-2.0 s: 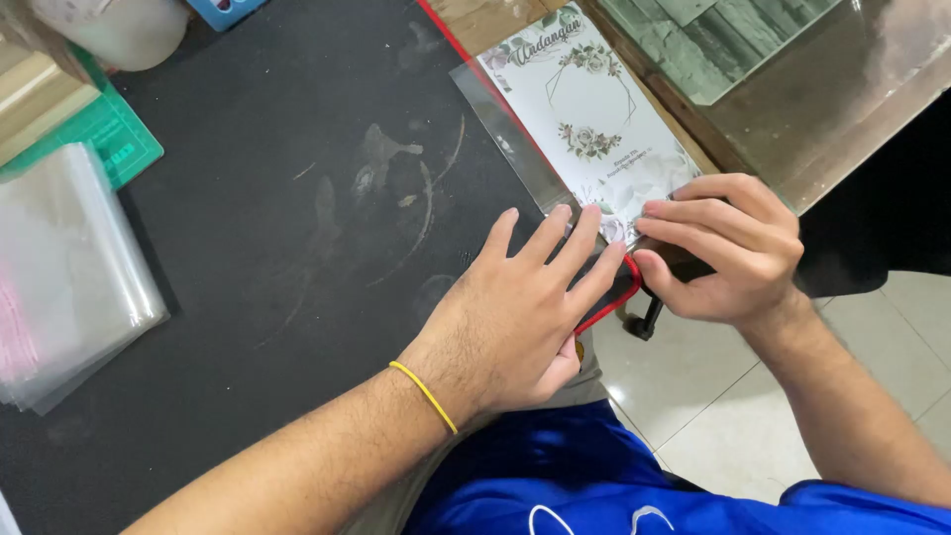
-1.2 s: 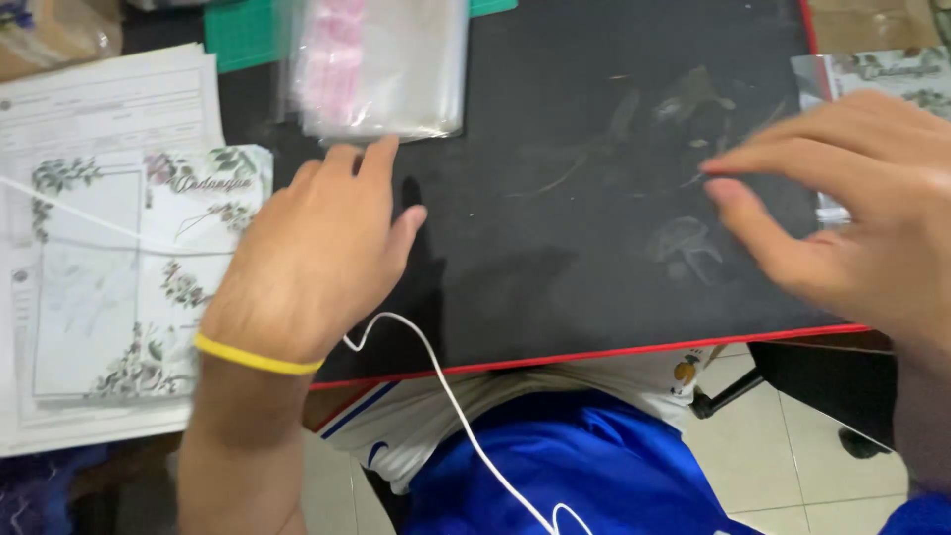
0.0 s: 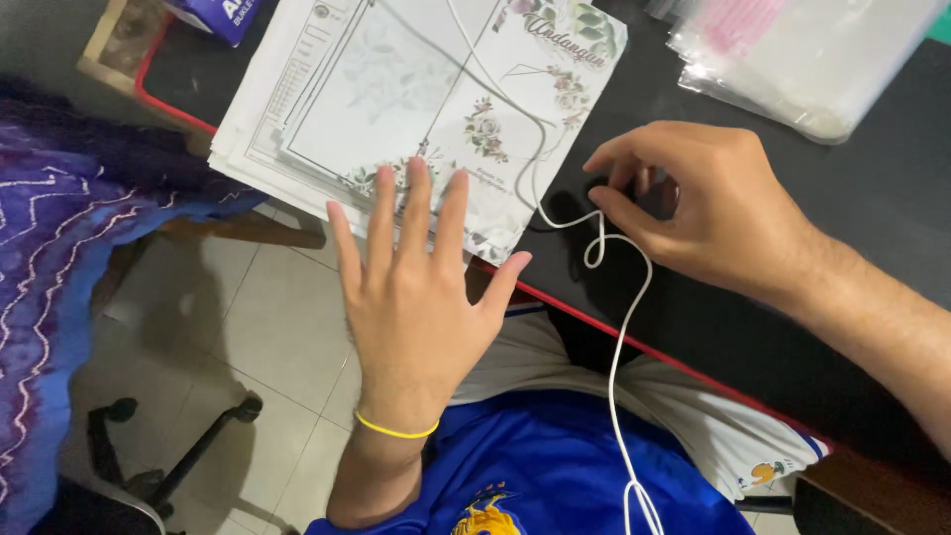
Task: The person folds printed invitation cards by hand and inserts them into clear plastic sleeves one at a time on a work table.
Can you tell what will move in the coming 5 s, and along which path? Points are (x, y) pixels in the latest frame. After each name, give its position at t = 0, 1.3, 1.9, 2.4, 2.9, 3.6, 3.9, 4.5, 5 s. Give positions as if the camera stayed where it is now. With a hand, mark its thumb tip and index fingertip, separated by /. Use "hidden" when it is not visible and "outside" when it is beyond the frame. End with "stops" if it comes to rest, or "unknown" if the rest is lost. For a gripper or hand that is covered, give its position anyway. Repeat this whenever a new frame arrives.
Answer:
floral invitation card: (450, 101) (537, 147) (664, 173) (893, 321) (817, 410) (775, 367) (760, 368) (750, 386) (741, 394)
left hand: (526, 248)/(460, 174) (627, 340)/(618, 332) (661, 400)/(654, 375) (627, 308)/(629, 249) (848, 366)/(937, 275) outside outside outside outside
right hand: (596, 196)/(592, 176) (458, 252)/(450, 210) (782, 231)/(763, 241) outside outside outside outside outside outside

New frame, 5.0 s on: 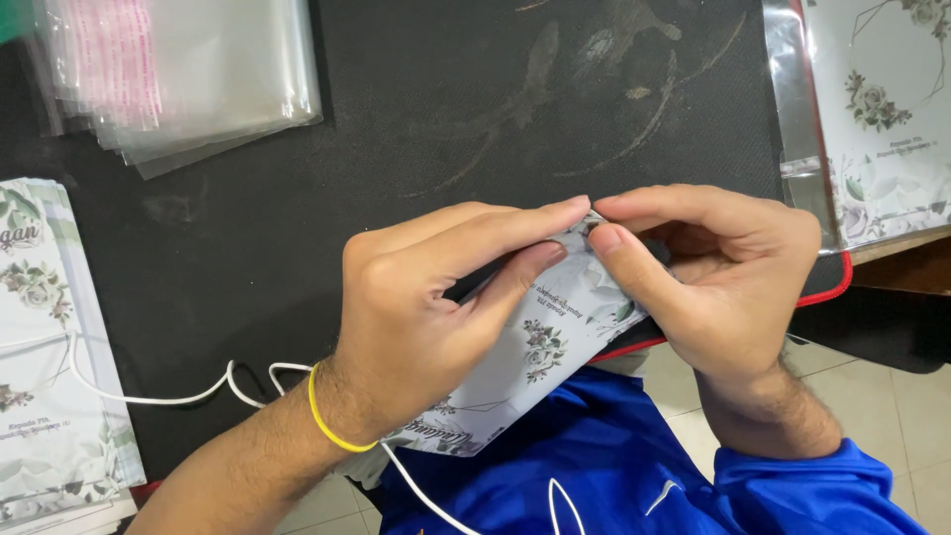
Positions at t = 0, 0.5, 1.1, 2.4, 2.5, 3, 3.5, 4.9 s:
floral invitation card: (520, 334) (522, 341) (530, 328) (503, 216) (504, 216) (496, 216) (500, 218) (549, 198)
left hand: (561, 242)/(581, 211) (561, 251)/(586, 219) (567, 277)/(573, 217) (383, 311)/(415, 280) (401, 314)/(402, 291) (399, 301)/(410, 226) (412, 305)/(431, 220) (427, 254)/(321, 134)
right hand: (596, 222)/(608, 209) (583, 231)/(603, 219) (595, 217)/(622, 198) (593, 302)/(586, 237) (589, 306)/(546, 218) (568, 282)/(522, 194) (566, 278)/(525, 200) (591, 207)/(574, 132)

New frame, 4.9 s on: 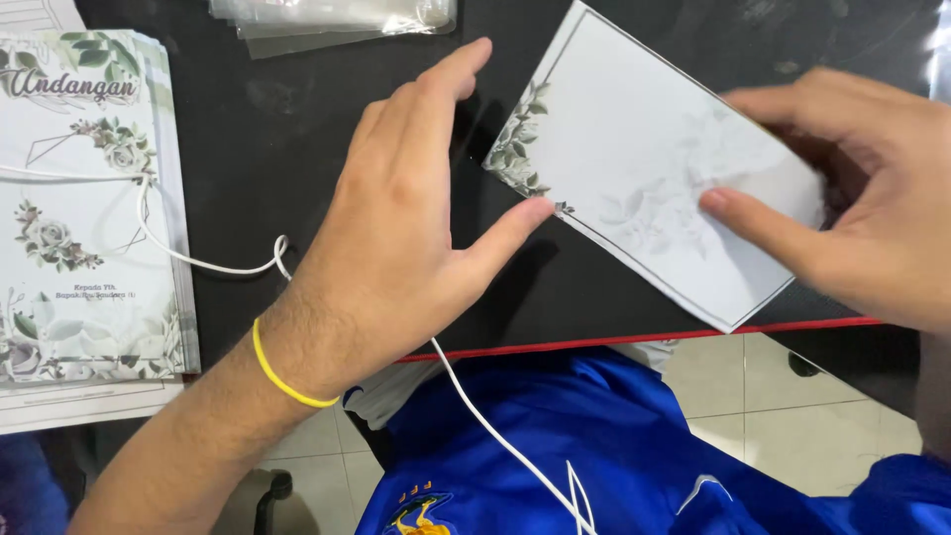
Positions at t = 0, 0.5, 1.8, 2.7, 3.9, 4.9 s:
floral invitation card: (661, 175) (695, 269) (664, 279) (718, 241) (631, 268) (560, 278)
left hand: (545, 206)/(480, 54) (585, 263)/(608, 175) (585, 323)/(561, 326) (486, 314)/(484, 306) (467, 275)/(460, 260) (619, 240)/(646, 212)
right hand: (707, 192)/(709, 111) (745, 275)/(815, 178) (782, 222)/(766, 275) outside (872, 176)/(857, 160) (715, 212)/(712, 208)

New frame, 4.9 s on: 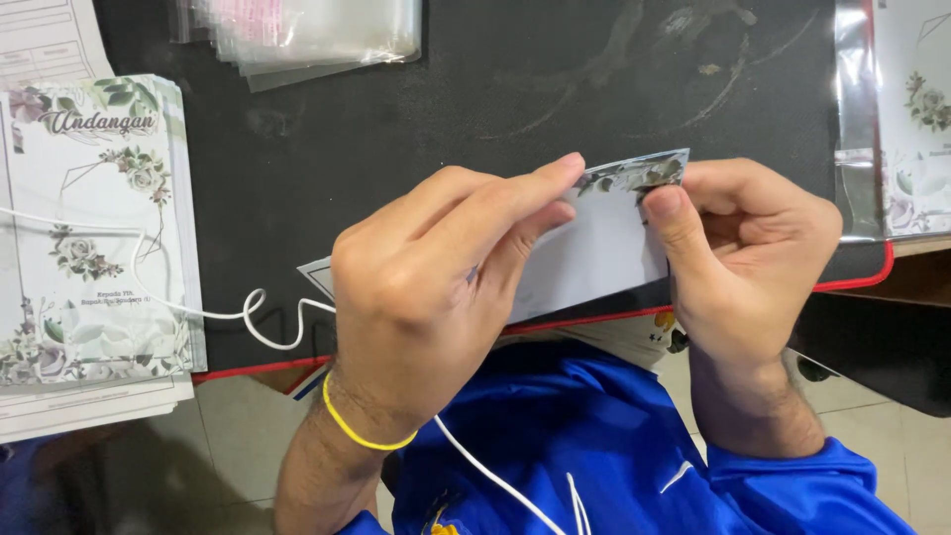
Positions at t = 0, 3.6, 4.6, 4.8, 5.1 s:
floral invitation card: (528, 256) (619, 154) stops
stack of clear plastic sleeves: (297, 33) outside outside outside outside
left hand: (557, 198)/(569, 166) outside outside outside outside
right hand: (656, 185)/(657, 185) outside unknown

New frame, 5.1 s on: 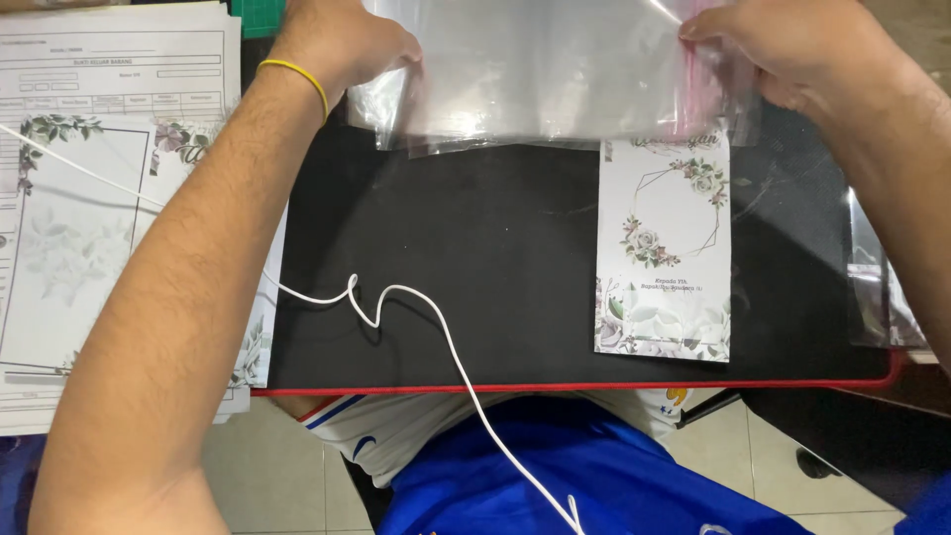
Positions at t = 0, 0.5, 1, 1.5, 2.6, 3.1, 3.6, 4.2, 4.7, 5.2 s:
floral invitation card: (664, 238) (664, 238) (664, 238) (664, 238) (706, 313) (759, 237) (776, 240) (762, 241) (764, 235) (769, 233)
stack of clear plastic sleeves: (550, 67) (539, 55) (479, 23) (478, 74) (478, 74) (478, 74) (478, 74) (478, 74) (478, 74) hidden
single clear plastic sleeve: hidden hidden hidden hidden (475, 184) (478, 185) (493, 222) (493, 205) (495, 213) (513, 225)
left hand: (416, 60)/(379, 39) (369, 29)/(339, 18) outside (457, 130)/(467, 99) (653, 339)/(646, 234) (632, 251)/(623, 157) (570, 350)/(582, 279) (567, 330)/(553, 251) (541, 258)/(535, 274) (537, 267)/(547, 271)
right hand: (687, 22)/(697, 17) (667, 13)/outside outside outside (774, 241)/(808, 171) (810, 256)/(837, 188) (830, 252)/(869, 185) (825, 248)/(858, 191) (821, 245)/(854, 187) (820, 251)/(845, 202)

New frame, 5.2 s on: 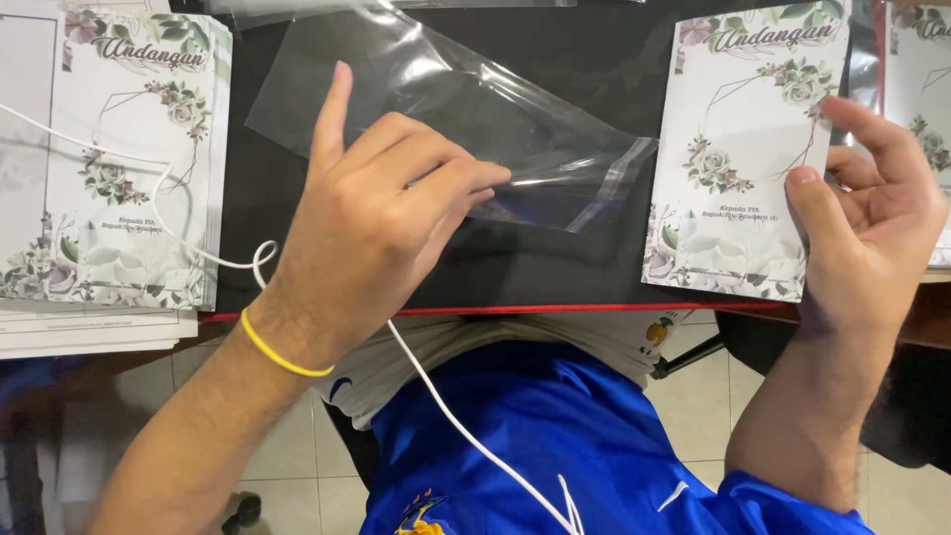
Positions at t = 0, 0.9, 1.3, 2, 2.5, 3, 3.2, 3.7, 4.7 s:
floral invitation card: (743, 153) (712, 163) (712, 163) (712, 163) (712, 163) (718, 151) (712, 152) (691, 156) (701, 167)
single clear plastic sleeve: (453, 131) (434, 198) (435, 205) (429, 216) (425, 217) (414, 218) stops
left hand: (483, 181)/(490, 181) (519, 350)/(523, 258) (541, 335)/(526, 280) (469, 344)/(492, 322) (465, 339)/(486, 330) (496, 357)/(508, 355) (481, 353)/(500, 340) (466, 351)/(493, 340) (499, 347)/(515, 337)
right hand: (795, 169)/(825, 113) (567, 310)/(549, 324) (588, 307)/(547, 288) (548, 323)/(545, 298) (543, 319)/(540, 318) (722, 280)/(714, 263) (704, 306)/(727, 268) (657, 280)/(690, 250) (752, 281)/(692, 313)

